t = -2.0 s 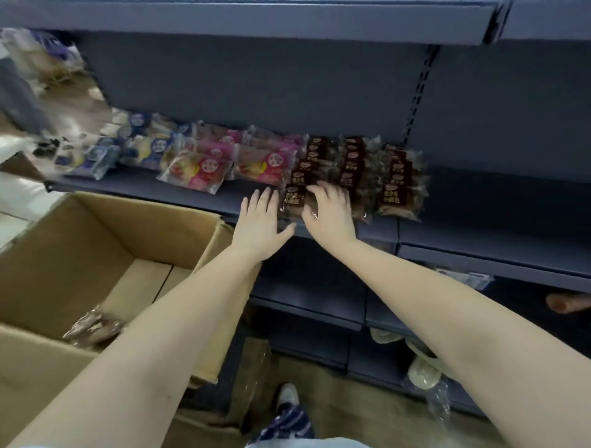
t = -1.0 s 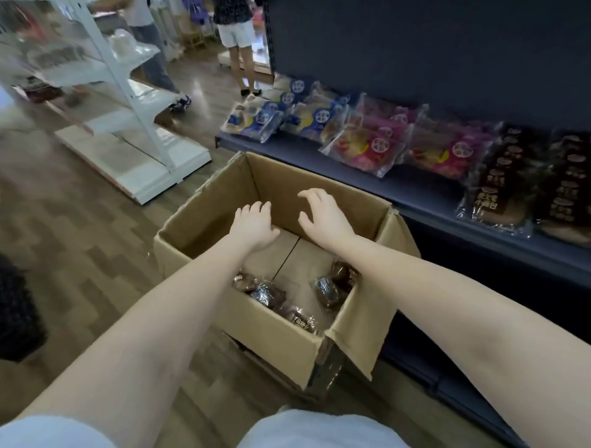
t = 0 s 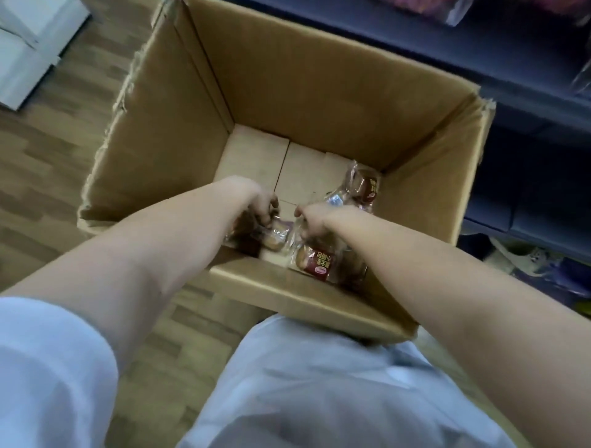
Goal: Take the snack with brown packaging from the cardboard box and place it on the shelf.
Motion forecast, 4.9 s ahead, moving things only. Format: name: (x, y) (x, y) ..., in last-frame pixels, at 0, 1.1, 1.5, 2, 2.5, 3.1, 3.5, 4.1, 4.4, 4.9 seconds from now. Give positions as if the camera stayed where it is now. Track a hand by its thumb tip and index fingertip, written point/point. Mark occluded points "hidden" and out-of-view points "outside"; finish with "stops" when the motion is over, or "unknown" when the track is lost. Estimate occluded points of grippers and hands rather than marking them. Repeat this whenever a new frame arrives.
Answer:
brown wrapped bread snack: (275, 235) (277, 198) (260, 131) (263, 67) outside outside outside outside outside outside
brown wrapped bread snack: (315, 260) (323, 217) (310, 150) (326, 96) outside outside outside outside outside outside
left hand: (266, 227)/(273, 205) (269, 186)/(261, 184) (246, 122)/(240, 126) (229, 61)/(231, 55) outside outside outside outside outside outside
right hand: (301, 233)/(299, 212) (316, 196)/(317, 191) (316, 114)/(312, 111) (350, 49)/(348, 52) outside outside outside outside outside outside

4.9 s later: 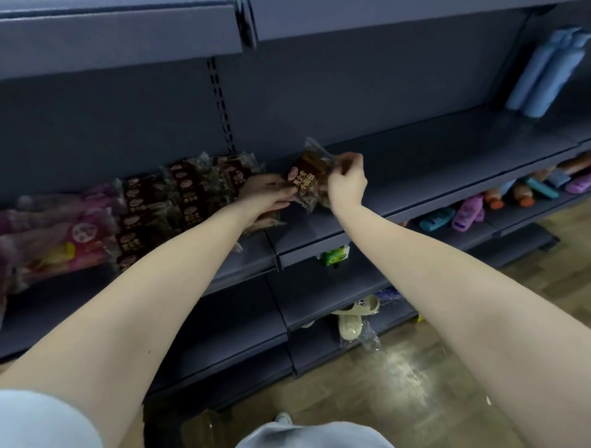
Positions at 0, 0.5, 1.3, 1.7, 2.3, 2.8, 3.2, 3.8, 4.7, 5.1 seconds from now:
brown wrapped bread snack: (309, 176) (254, 216) (247, 237) (255, 232) stops
left hand: (296, 190)/(289, 185) (236, 215)/(233, 196) (234, 239)/(205, 207) (233, 241)/(206, 210) (231, 234)/(204, 204) (267, 217)/(238, 183) (268, 217)/(236, 184) (265, 216)/(230, 184) (10, 408)/outside outside
right hand: (342, 168)/(339, 160) (278, 191)/(265, 181) (247, 219)/(248, 198) (238, 229)/(242, 196) (240, 218)/(246, 187) (254, 179)/(278, 164) (238, 178)/(249, 164) (261, 177)/(270, 164) (35, 347)/(10, 322) outside

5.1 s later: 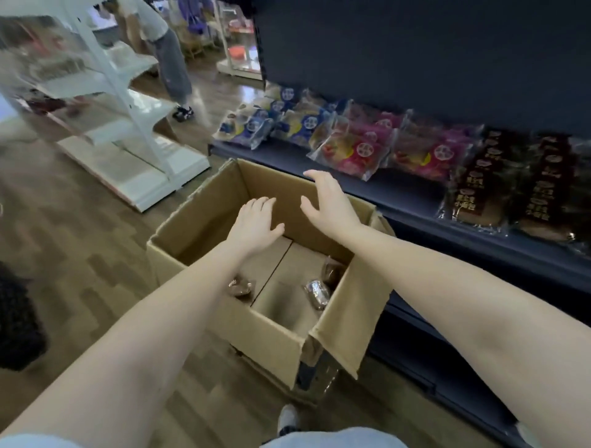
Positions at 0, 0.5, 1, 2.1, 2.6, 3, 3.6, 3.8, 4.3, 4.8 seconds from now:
brown wrapped bread snack: (240, 287) (240, 287) (240, 287) (253, 276) (259, 227) (284, 175) (438, 158) (531, 153) outside outside
brown wrapped bread snack: (318, 294) (318, 294) hidden (281, 257) (268, 207) (307, 165) (494, 155) outside outside outside
left hand: (282, 221)/(272, 195) (259, 258)/(263, 239) (247, 287)/(255, 287) (262, 265)/(260, 263) (258, 211)/(255, 212) (274, 156)/(271, 161) (433, 135)/(429, 136) (511, 135)/(510, 133) outside outside
right hand: (302, 195)/(305, 169) (273, 237)/(289, 220) (284, 281)/(302, 264) (284, 244)/(287, 244) (275, 194)/(277, 197) (317, 149)/(319, 155) (515, 135)/(515, 141) outside outside outside

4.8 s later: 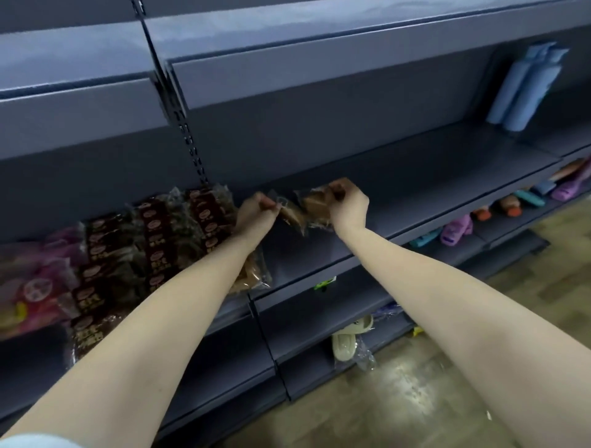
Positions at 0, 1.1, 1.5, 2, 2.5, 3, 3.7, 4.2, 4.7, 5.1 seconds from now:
brown wrapped bread snack: (291, 213) (311, 193) (308, 192) (303, 190) (303, 190) (303, 190) (303, 190) (303, 190) (315, 188) (323, 191)
brown wrapped bread snack: (316, 208) (333, 195) (323, 201) (274, 185) (253, 171) (255, 185) (244, 184) stops
left hand: (280, 204)/(275, 208) (293, 202)/(292, 195) (310, 181)/(304, 185) (251, 167)/(251, 175) (206, 182)/(216, 185) (236, 197)/(209, 187) (234, 200)/(208, 191) (243, 190)/(220, 178) (311, 208)/(289, 182) (314, 204)/(302, 188)
right hand: (331, 192)/(329, 190) (324, 218)/(336, 192) (329, 221)/(326, 181) (289, 179)/(299, 155) (275, 168)/(272, 157) (275, 174)/(274, 168) (255, 183)/(258, 168) (281, 168)/(279, 152) (319, 194)/(306, 176) (324, 206)/(318, 188)

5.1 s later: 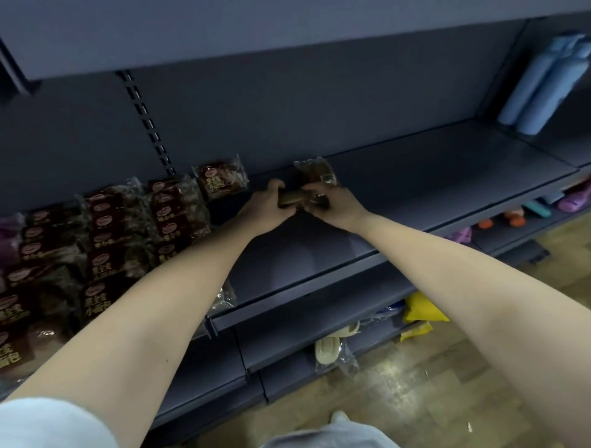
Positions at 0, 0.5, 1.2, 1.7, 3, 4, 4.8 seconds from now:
brown wrapped bread snack: (295, 198) (266, 191) (258, 186) (256, 185) (219, 193) (225, 190) (225, 190)
left hand: (294, 206)/(283, 186) (243, 171)/(246, 174) (239, 165)/(238, 167) (213, 182)/(201, 164) (200, 200)/(171, 187) (305, 189)/(289, 159) (313, 174)/(310, 168)
right hand: (306, 209)/(300, 187) (291, 164)/(287, 168) (264, 179)/(278, 162) (284, 180)/(270, 169) (223, 180)/(237, 168) (323, 199)/(322, 178) (327, 183)/(328, 165)

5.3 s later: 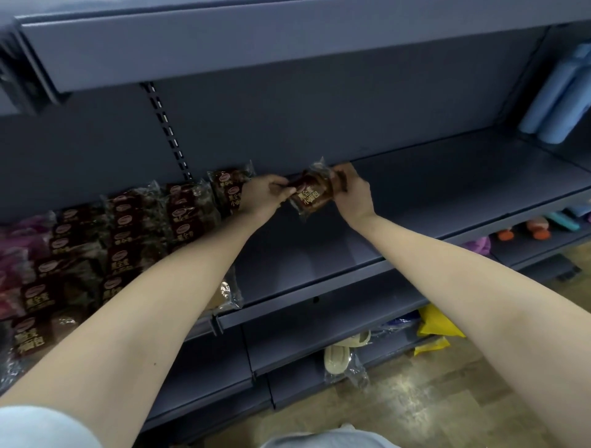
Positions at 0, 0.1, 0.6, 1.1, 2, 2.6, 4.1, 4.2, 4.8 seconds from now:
brown wrapped bread snack: (314, 189) (299, 192) (258, 203) (237, 211) (236, 212) (236, 212) hidden hidden hidden
left hand: (293, 190)/(287, 185) (277, 180)/(273, 181) (212, 194)/(207, 181) (205, 211)/(189, 197) (204, 211)/(189, 198) (58, 271)/(26, 247) outside outside outside
right hand: (335, 177)/(331, 175) (326, 189)/(318, 185) (289, 198)/(282, 198) (250, 217)/(254, 180) (240, 194)/(262, 172) (109, 227)/(99, 219) outside outside outside

